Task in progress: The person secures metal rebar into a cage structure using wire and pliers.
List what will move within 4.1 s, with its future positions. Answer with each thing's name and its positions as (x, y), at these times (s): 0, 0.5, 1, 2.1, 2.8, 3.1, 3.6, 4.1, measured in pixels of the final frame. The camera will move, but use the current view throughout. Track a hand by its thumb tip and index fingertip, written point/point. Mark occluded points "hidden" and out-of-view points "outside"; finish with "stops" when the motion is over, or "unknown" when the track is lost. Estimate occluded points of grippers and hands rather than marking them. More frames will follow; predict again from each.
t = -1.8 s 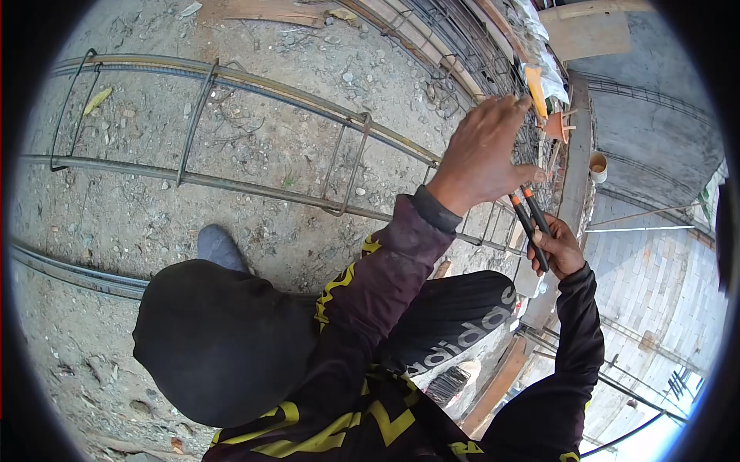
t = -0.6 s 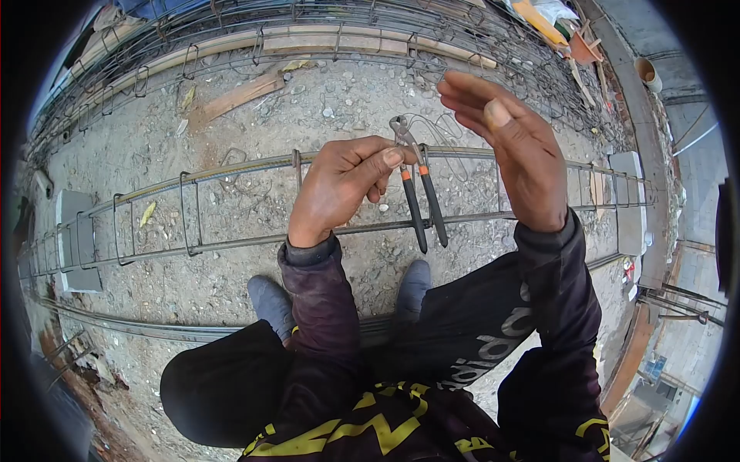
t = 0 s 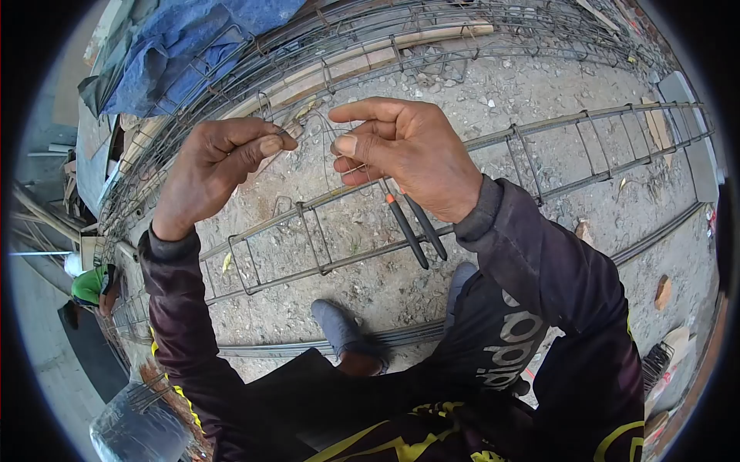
thin tie wire: (317, 119) (270, 141) (207, 190) (204, 195) (231, 228) (248, 255) (314, 310) (312, 301)
left hand: (280, 146)/(286, 149) (236, 166)/(245, 154) (200, 212)/(204, 205) (199, 212)/(199, 206) (212, 236)/(215, 234) (233, 262)/(234, 260) (300, 314)/(305, 312) (305, 305)/(311, 300)
right hand: (343, 139)/(335, 124) (292, 161)/(296, 155) (223, 210)/(230, 200) (222, 225)/(230, 197) (233, 259)/(168, 233) (262, 271)/(250, 237) (314, 316)/(314, 326) (322, 307)/(315, 308)

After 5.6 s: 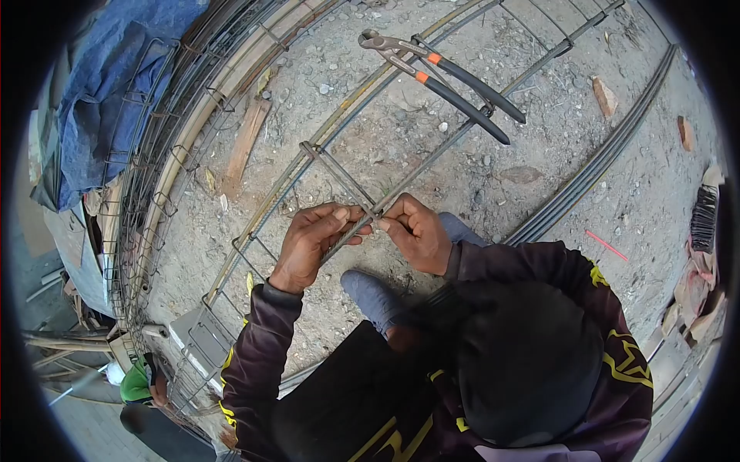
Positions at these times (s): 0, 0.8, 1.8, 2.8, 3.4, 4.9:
thin tie wire: (376, 218) (375, 219) (377, 217) (379, 223) (372, 213) (396, 200)
left hand: (342, 211)/(359, 212) (340, 204)/(359, 209) (366, 198)/(369, 217) (370, 201)/(372, 220) (367, 205)/(369, 224) (378, 216)/(363, 224)
right hand: (382, 225)/(388, 224) (385, 228)/(379, 213) (387, 229)/(371, 206) (387, 242)/(379, 244) (392, 207)/(379, 200) (425, 213)/(414, 190)

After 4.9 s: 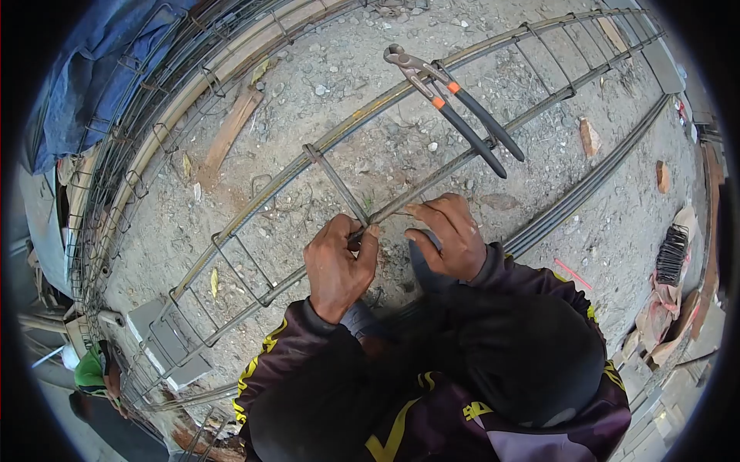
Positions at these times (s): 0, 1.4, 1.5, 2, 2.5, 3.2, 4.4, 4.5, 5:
pliers with black and orange handles: (451, 100) (451, 100) (451, 100) (451, 100) (451, 100) (451, 100) (455, 242) (434, 255) (434, 258)
thin tie wire: (393, 215) (374, 242) (373, 241) (356, 232) (374, 240) (383, 225) (385, 247) (385, 249) (394, 247)
left hand: (372, 228)/(356, 234) (369, 251)/(359, 246) (358, 258)/(359, 244) (341, 234)/(350, 233) (356, 230)/(357, 233) (357, 230)/(360, 231) (351, 214)/(354, 236) (350, 215)/(353, 236) (354, 210)/(360, 232)
right hand: (418, 230)/(413, 207) (394, 250)/(387, 241) (390, 253)/(391, 247) (361, 245)/(384, 241) (383, 255)/(399, 260) (398, 224)/(421, 230) (469, 280)/(466, 248) (447, 296)/(449, 260) (447, 298)/(447, 254)

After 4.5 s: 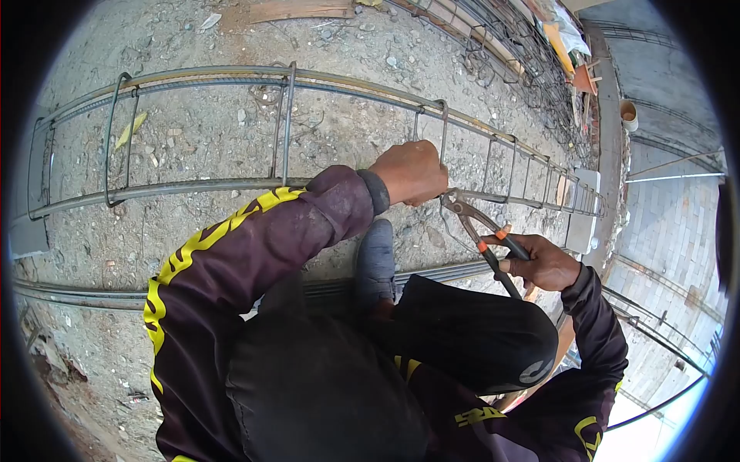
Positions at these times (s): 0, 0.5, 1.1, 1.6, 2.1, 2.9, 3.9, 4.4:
pliers with black and orange handles: (490, 239) (490, 241) (487, 244) (434, 257) (431, 250) (411, 243) (448, 255) (443, 258)
thin tie wire: (445, 216) (446, 219) (445, 226) (415, 222) (409, 220) (399, 199) (425, 203) (425, 200)
left hand: (439, 174)/(411, 189) (438, 173)/(413, 190) (441, 167)/(415, 181) (446, 172)/(415, 181) (450, 169)/(422, 191) (450, 171)/(424, 188) (448, 182)/(416, 194) (454, 185)/(419, 196)
right hand: (500, 268)/(490, 248) (505, 268)/(490, 244) (496, 279)/(484, 255) (418, 285)/(421, 284) (420, 287)/(424, 284) (406, 264)/(416, 252) (450, 292)/(454, 262) (440, 296)/(437, 289)

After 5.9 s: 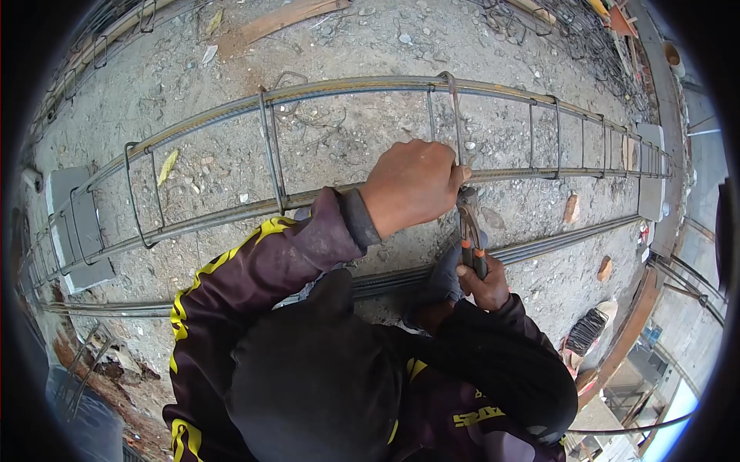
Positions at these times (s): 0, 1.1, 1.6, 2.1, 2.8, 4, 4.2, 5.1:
pliers with black and orange handles: (472, 241) (513, 254) (492, 248) (500, 252) (479, 259) (493, 257) (481, 254) (536, 125)
thin tie wire: hidden hidden hidden hidden (450, 213) (458, 225) (455, 226) (400, 155)
left hand: (464, 178)/(436, 179) (501, 241)/(493, 237) (490, 255)/(529, 257) (494, 248)/(484, 241) (448, 232)/(445, 239) (453, 205)/(489, 192) (446, 198)/(471, 199) (410, 130)/(411, 148)
right hand: (455, 270)/(458, 269) (516, 282)/(528, 257) (493, 315)/(503, 311) (499, 305)/(499, 285) (481, 305)/(464, 319) (502, 293)/(472, 288) (493, 289)/(462, 285) (543, 170)/(557, 132)

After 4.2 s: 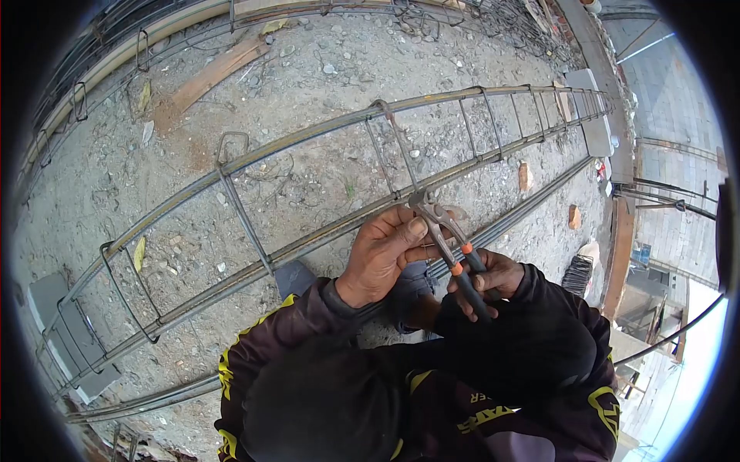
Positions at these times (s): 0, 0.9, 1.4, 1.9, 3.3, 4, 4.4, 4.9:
pliers with black and orange handles: (457, 255) (472, 122) (478, 119) stops
thin tie wire: (428, 241) (364, 198) (460, 175) (446, 189) (410, 165) (380, 121) (386, 120) (395, 113)
left hand: (413, 220)/(434, 213) (367, 174)/(371, 188) (467, 168)/(448, 186) (433, 194)/(420, 197) (331, 85)/(302, 107) (368, 101)/(356, 121) (376, 98)/(370, 106) (391, 97)/(377, 109)
right hand: (477, 281)/(448, 287) (489, 161)/(493, 123) (470, 181)/(469, 167) (466, 194)/(463, 193) (445, 192)/(434, 180) (407, 179)/(407, 161) (404, 179)/(403, 161) (420, 165)/(423, 154)

